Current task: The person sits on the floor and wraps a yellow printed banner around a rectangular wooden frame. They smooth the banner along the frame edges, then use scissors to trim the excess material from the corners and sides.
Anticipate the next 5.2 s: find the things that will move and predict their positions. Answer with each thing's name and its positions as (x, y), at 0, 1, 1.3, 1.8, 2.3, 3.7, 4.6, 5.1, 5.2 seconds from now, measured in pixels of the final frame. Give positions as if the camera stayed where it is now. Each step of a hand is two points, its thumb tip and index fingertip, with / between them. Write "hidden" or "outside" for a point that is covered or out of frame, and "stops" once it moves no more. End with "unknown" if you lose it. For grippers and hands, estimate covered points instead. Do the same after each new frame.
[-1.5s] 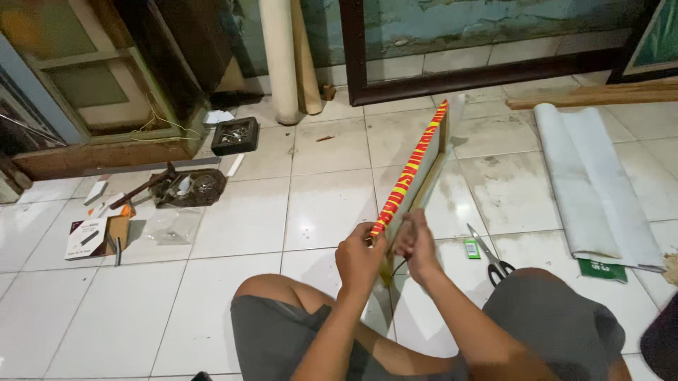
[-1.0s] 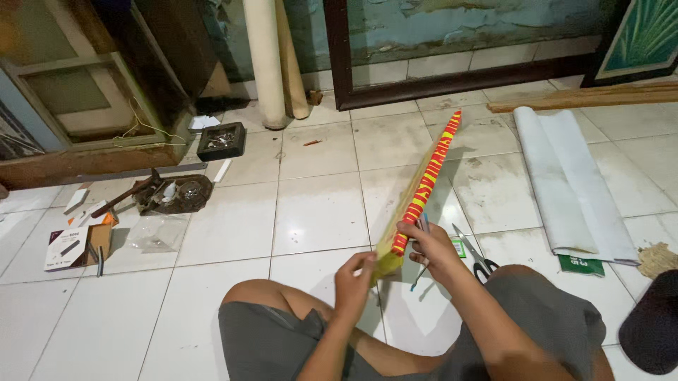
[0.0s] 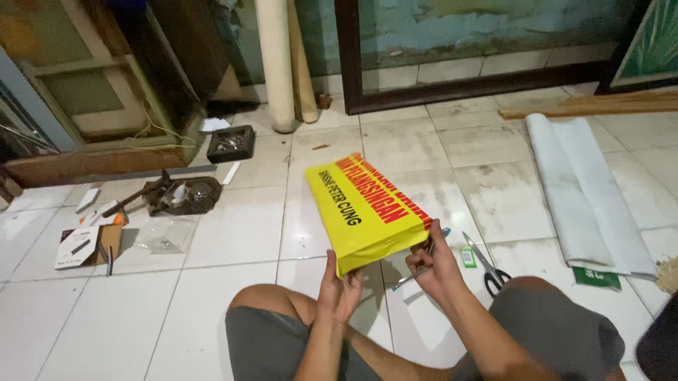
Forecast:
wooden frame covered with yellow banner: (366, 210) (313, 228) (314, 232) (310, 241) stops
metal stapler with blue tips: (420, 262) (442, 238) (445, 237) (440, 236) (443, 245) stops
left hand: (328, 251)/(346, 238) (392, 217)/(386, 233) (393, 234)/(409, 211) (407, 227)/(408, 226) (412, 231)/(415, 228) (404, 220)/(408, 224) (423, 241)/(413, 235) (411, 229)/(412, 226) (413, 233)/(413, 229)
right hand: (435, 218)/(423, 228) (419, 233)/(423, 220) (427, 234)/(427, 226) (421, 233)/(424, 229) (422, 239)/(424, 229) (419, 233)/(417, 227) (420, 235)/(419, 237) (419, 231)/(419, 234) (413, 232)/(416, 235)

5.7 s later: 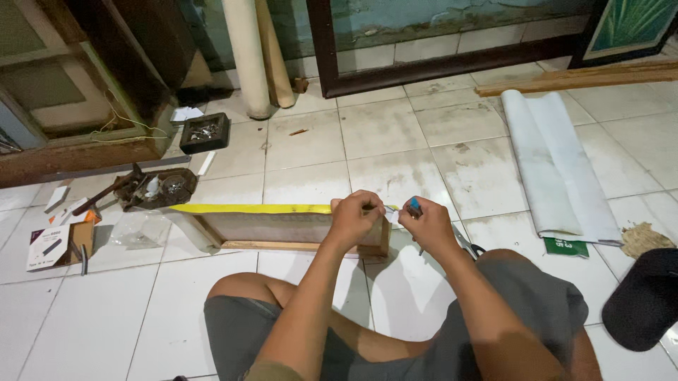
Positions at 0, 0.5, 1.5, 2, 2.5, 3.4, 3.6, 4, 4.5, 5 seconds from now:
metal stapler with blue tips: (416, 217) (408, 215) (412, 212) (416, 234) (415, 239) (420, 267) stops
black-handled scissors: (470, 247) (470, 247) (470, 247) (470, 247) (470, 247) (455, 225) (439, 200) (428, 207) (421, 206) (418, 200)
left hand: (384, 209)/(386, 210) (388, 215)/(383, 216) (380, 224)/(379, 225) (386, 225)/(387, 235) (390, 217)/(390, 214) (382, 195)/(383, 192) (383, 193)/(385, 191) (382, 187)/(385, 186) stops
right hand: (404, 217)/(404, 221) (398, 216)/(404, 221) (397, 211)/(399, 212) (398, 209)/(398, 211) (409, 222)/(416, 225) (456, 241)/(479, 241) (449, 224)/(448, 219) (444, 235)/(457, 219) (441, 228)/(451, 217) (438, 223)/(451, 209)

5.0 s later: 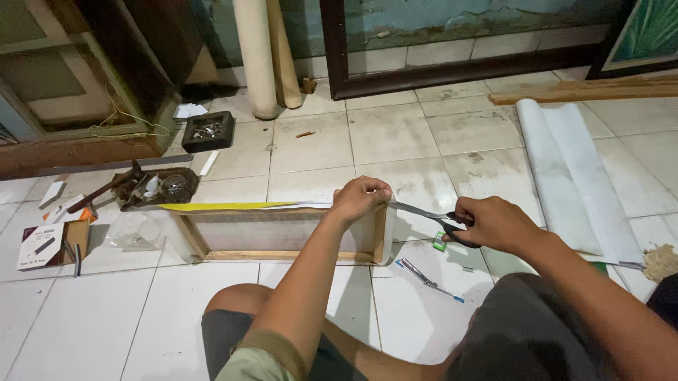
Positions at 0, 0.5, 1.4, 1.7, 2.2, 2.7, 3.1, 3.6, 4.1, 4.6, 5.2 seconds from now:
black-handled scissors: (439, 218) (438, 211) (434, 209) (424, 211) (420, 213) (414, 209) (407, 206) (405, 206) (400, 205) (442, 180) (455, 232)
small white strip of banner: hidden hidden hidden hidden hidden hidden hidden (363, 205) (357, 192) (337, 179) (470, 219)
left hand: (388, 193)/(391, 191) (387, 191)/(390, 190) (353, 162)/(359, 162) (369, 174)/(372, 174) (384, 213)/(383, 209) (388, 206)/(385, 206) (390, 204)/(386, 205) (378, 194)/(379, 194) (362, 176)/(361, 178) (335, 166)/(338, 168) (377, 229)/(381, 216)
right hand: (451, 237)/(465, 222) (456, 232)/(469, 215) (456, 221)/(452, 205) (448, 225)/(446, 206) (443, 227)/(437, 208) (435, 227)/(438, 206) (427, 226)/(426, 204) (431, 219)/(430, 199) (424, 218)/(420, 201) (425, 203)/(439, 195) (451, 254)/(455, 244)

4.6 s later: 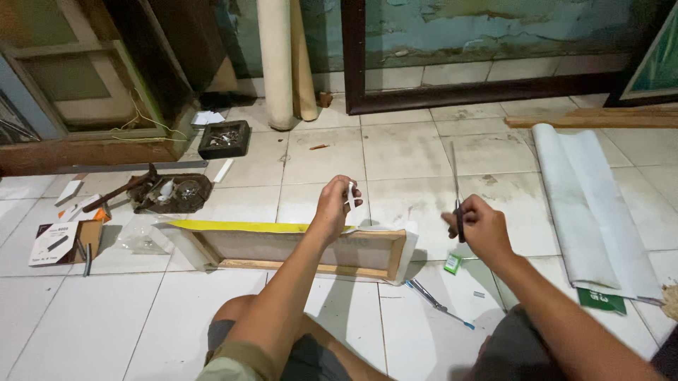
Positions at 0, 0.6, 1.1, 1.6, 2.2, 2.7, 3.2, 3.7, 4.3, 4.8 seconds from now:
black-handled scissors: (458, 203) (469, 256) (500, 271) stops
small white strip of banner: (351, 196) (484, 245) stops
left hand: (349, 182)/(352, 185) (389, 249)/(394, 236) (393, 248)/(398, 236) (383, 258)/(398, 232) (390, 260)/(403, 234) (401, 233)/(398, 236) (405, 247)/(397, 239) (410, 264)/(394, 244) (396, 235)/(398, 235) (393, 236)/(398, 236)
right hand: (438, 224)/(452, 217) (461, 277)/(466, 266) (412, 241)/(410, 233) (431, 224)/(425, 230) (408, 241)/(414, 244) (427, 236)/(414, 229) (407, 236)/(403, 234) (405, 246)/(401, 237) (405, 252)/(413, 240) (401, 253)/(401, 246)

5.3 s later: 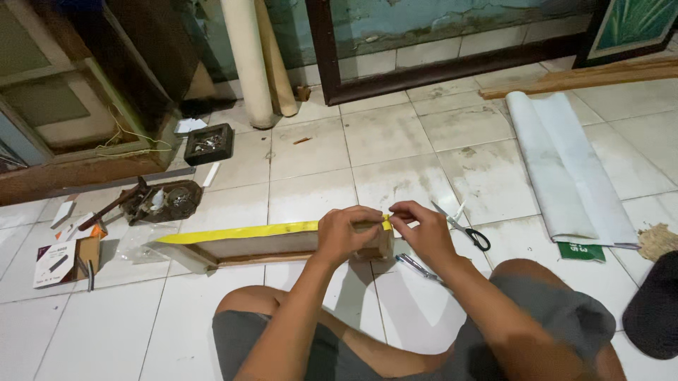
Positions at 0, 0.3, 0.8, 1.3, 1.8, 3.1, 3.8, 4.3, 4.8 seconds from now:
metal stapler with blue tips: (423, 270) (423, 270) (423, 270) (423, 270) (423, 270) (401, 240) (391, 225) (396, 236) (426, 248)
left hand: (379, 227)/(383, 219) (381, 233)/(382, 222) (377, 230)/(375, 227) (375, 227)/(373, 225) (373, 231)/(375, 228) (370, 241)/(381, 215) (371, 228)/(377, 208) (376, 207)/(376, 214) (380, 220)/(380, 220)
right hand: (394, 219)/(392, 211) (391, 218)/(382, 210) (387, 220)/(386, 219) (388, 216)/(396, 215) (395, 228)/(392, 230) (394, 206)/(388, 227) (386, 207)/(402, 237) (384, 206)/(401, 240) (418, 209)/(416, 215)

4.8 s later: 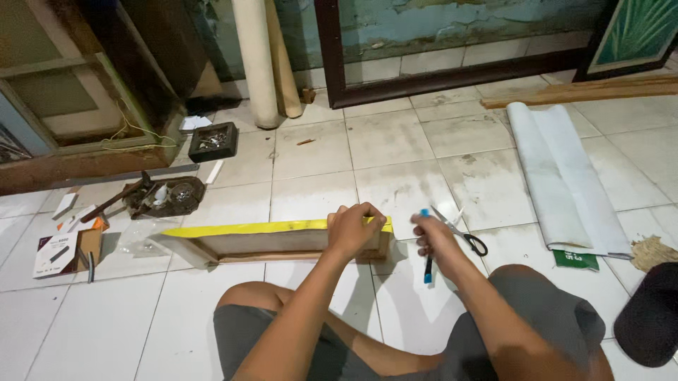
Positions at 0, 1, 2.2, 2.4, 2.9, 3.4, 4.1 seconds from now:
wooden frame covered with yellow banner: (278, 240) (301, 251) (372, 210) (358, 200) (360, 206) (378, 184) (448, 202)
metal stapler with blue tips: (427, 248) (408, 266) (427, 277) stops
left hand: (382, 220)/(382, 220) (387, 278)/(385, 266) (294, 226)/(298, 232) (303, 219)/(316, 209) (376, 229)/(361, 215) (360, 241)/(378, 243) (373, 244)/(352, 218)
right hand: (419, 211)/(416, 218) (403, 244)/(379, 252) (453, 191)/(451, 193) (397, 192)/(392, 190) (423, 189)/(389, 204) (378, 206)/(368, 209) (369, 210)/(370, 215)

